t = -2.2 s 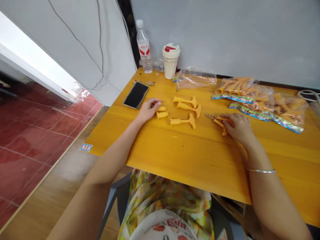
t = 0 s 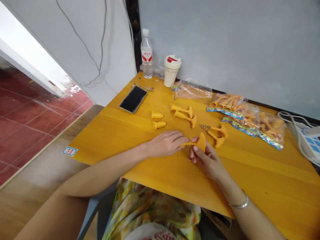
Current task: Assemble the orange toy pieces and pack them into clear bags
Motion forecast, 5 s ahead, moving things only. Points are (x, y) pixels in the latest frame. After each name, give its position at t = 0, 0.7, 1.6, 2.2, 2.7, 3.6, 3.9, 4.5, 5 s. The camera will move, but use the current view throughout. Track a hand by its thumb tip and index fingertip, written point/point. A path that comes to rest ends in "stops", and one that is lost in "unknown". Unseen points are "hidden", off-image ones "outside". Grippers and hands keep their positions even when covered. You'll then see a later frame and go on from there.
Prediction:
orange T-handle corkscrew: (197, 143) (192, 146) (208, 140) (208, 138) (217, 144) stops
orange plastic sleeve: hidden (169, 146) (166, 134) (164, 131) (163, 129) stops
left hand: (185, 147)/(187, 142) (183, 149)/(185, 144) (169, 135)/(171, 129) (172, 132)/(176, 121) (192, 150)/(196, 145) (186, 145)/(195, 136) (173, 121)/(175, 106) (184, 140)/(192, 134) (186, 141)/(191, 137)
right hand: (195, 146)/(190, 142) (203, 143)/(191, 141) (210, 141)/(208, 136) (210, 140)/(208, 132) (197, 152)/(192, 154) (190, 153)/(185, 154) (201, 146)/(195, 142) (206, 134)/(201, 129) (186, 119)/(187, 118)

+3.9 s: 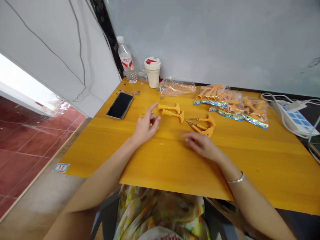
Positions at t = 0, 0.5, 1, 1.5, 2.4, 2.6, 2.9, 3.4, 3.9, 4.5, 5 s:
orange T-handle corkscrew: (179, 116) (179, 116) (176, 114) (180, 139) (213, 146) (222, 148) (188, 132) (185, 132) (188, 136) stops
orange T-handle corkscrew: (175, 108) (175, 108) (175, 108) (175, 108) (175, 108) (175, 108) (175, 108) (175, 108) (190, 152) (236, 126) (223, 126)
orange plastic sleeve: (167, 113) (167, 113) (167, 112) (163, 126) (147, 178) (146, 142) (143, 105) (144, 106) stops
orange plastic sleeve: (163, 107) (163, 107) (163, 107) (163, 107) (163, 107) (163, 107) (163, 107) (166, 107) (164, 122) (161, 149) (163, 151)
left hand: (158, 118)/(157, 104) (172, 135)/(179, 128) (173, 136)/(179, 131) (175, 141)/(180, 129) (158, 176)/(151, 178) (149, 142)/(148, 143) (146, 108)/(146, 103) (165, 110)/(164, 104) (174, 152)/(175, 146) (168, 154)/(165, 154) (171, 156)/(166, 157)
right hand: (189, 138)/(184, 135) (193, 125)/(188, 122) (174, 115)/(175, 113) (181, 141)/(178, 139) unknown

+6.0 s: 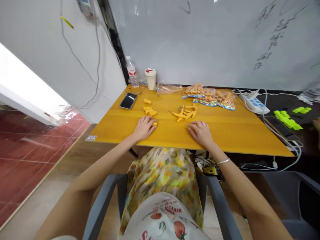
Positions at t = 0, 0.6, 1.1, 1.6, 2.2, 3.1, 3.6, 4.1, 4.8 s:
orange T-handle corkscrew: (185, 113) (185, 113) (185, 113) (183, 114) (181, 115) (194, 116) (182, 122) (177, 124) (175, 126)
orange plastic sleeve: (154, 124) (148, 120) (150, 121) (150, 122) (149, 122) (169, 123) (161, 127) (164, 129) (162, 131)
left hand: (156, 126)/(156, 120) (150, 123)/(148, 114) (153, 122)/(153, 114) (152, 123)/(152, 118) (151, 122)/(152, 118) (169, 125)/(171, 121) (167, 128)/(166, 124) (169, 130)/(169, 125) (169, 129)/(169, 126)
right hand: (190, 129)/(189, 126) (193, 126)/(192, 124) (193, 126)/(193, 124) (181, 120)/(180, 113) (180, 117)/(179, 115) (195, 113)/(192, 109) (184, 118)/(182, 116) (174, 123)/(175, 121) (170, 128)/(173, 127)

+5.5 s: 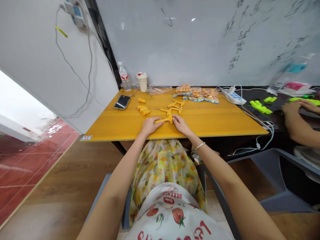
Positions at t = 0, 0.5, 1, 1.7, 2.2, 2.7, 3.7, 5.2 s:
orange T-handle corkscrew: (169, 118) (169, 119) (169, 119) (169, 120) (170, 122) (169, 119) (169, 125) (167, 122)
right hand: (172, 118)/(169, 117) (173, 119)/(169, 118) (172, 118)/(169, 113) (168, 119)/(171, 124) (170, 123)/(170, 119) (174, 116)/(171, 116) (165, 117)/(172, 128) unknown

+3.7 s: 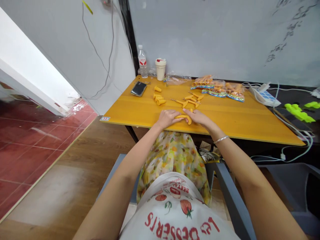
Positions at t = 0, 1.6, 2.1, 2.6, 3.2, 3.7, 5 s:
orange T-handle corkscrew: (182, 103) (182, 103) (182, 103) (182, 103) (182, 105) (193, 103) (185, 105)
orange plastic sleeve: (161, 102) (161, 102) (161, 102) (161, 101) (161, 100) (163, 99) (173, 105)
left hand: (183, 118)/(179, 116) (178, 116)/(175, 114) (180, 117)/(177, 116) (172, 104)/(172, 104) (164, 106)/(164, 101) (163, 102)/(166, 99) (178, 107)/(178, 104)

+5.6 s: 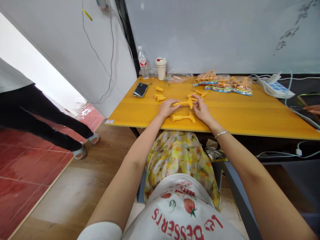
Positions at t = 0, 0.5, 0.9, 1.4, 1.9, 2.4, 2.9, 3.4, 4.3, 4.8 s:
orange T-handle corkscrew: (198, 101) (198, 101) (198, 101) (198, 101) (198, 101) (198, 101) (196, 103) (195, 105) (188, 105) (184, 101)
orange T-handle corkscrew: (188, 103) (189, 104) (189, 107) (192, 108) (190, 105) (190, 110) stops
orange plastic sleeve: (176, 104) (177, 105) (178, 107) (181, 108) (179, 107) (175, 113) stops
orange plastic sleeve: (161, 99) (161, 99) (161, 99) (161, 99) (161, 99) (161, 99) (161, 99) (165, 97) (173, 100) (174, 101)
left hand: (180, 105)/(180, 102) (181, 107)/(180, 104) (181, 108)/(181, 106) (183, 109)/(182, 106) (182, 107)/(179, 107) (181, 102)/(180, 108) (178, 98)/(179, 107) (168, 95)/(168, 94) (173, 102)/(175, 97) (177, 104)/(178, 98)
right hand: (190, 103)/(189, 100) (193, 103)/(189, 97) (187, 106)/(188, 108) (190, 102)/(191, 113) (198, 97)/(193, 110) (202, 100)/(203, 98) (202, 99)/(198, 99) (199, 100)/(196, 100) (193, 103)/(192, 101) (181, 102)/(180, 99)

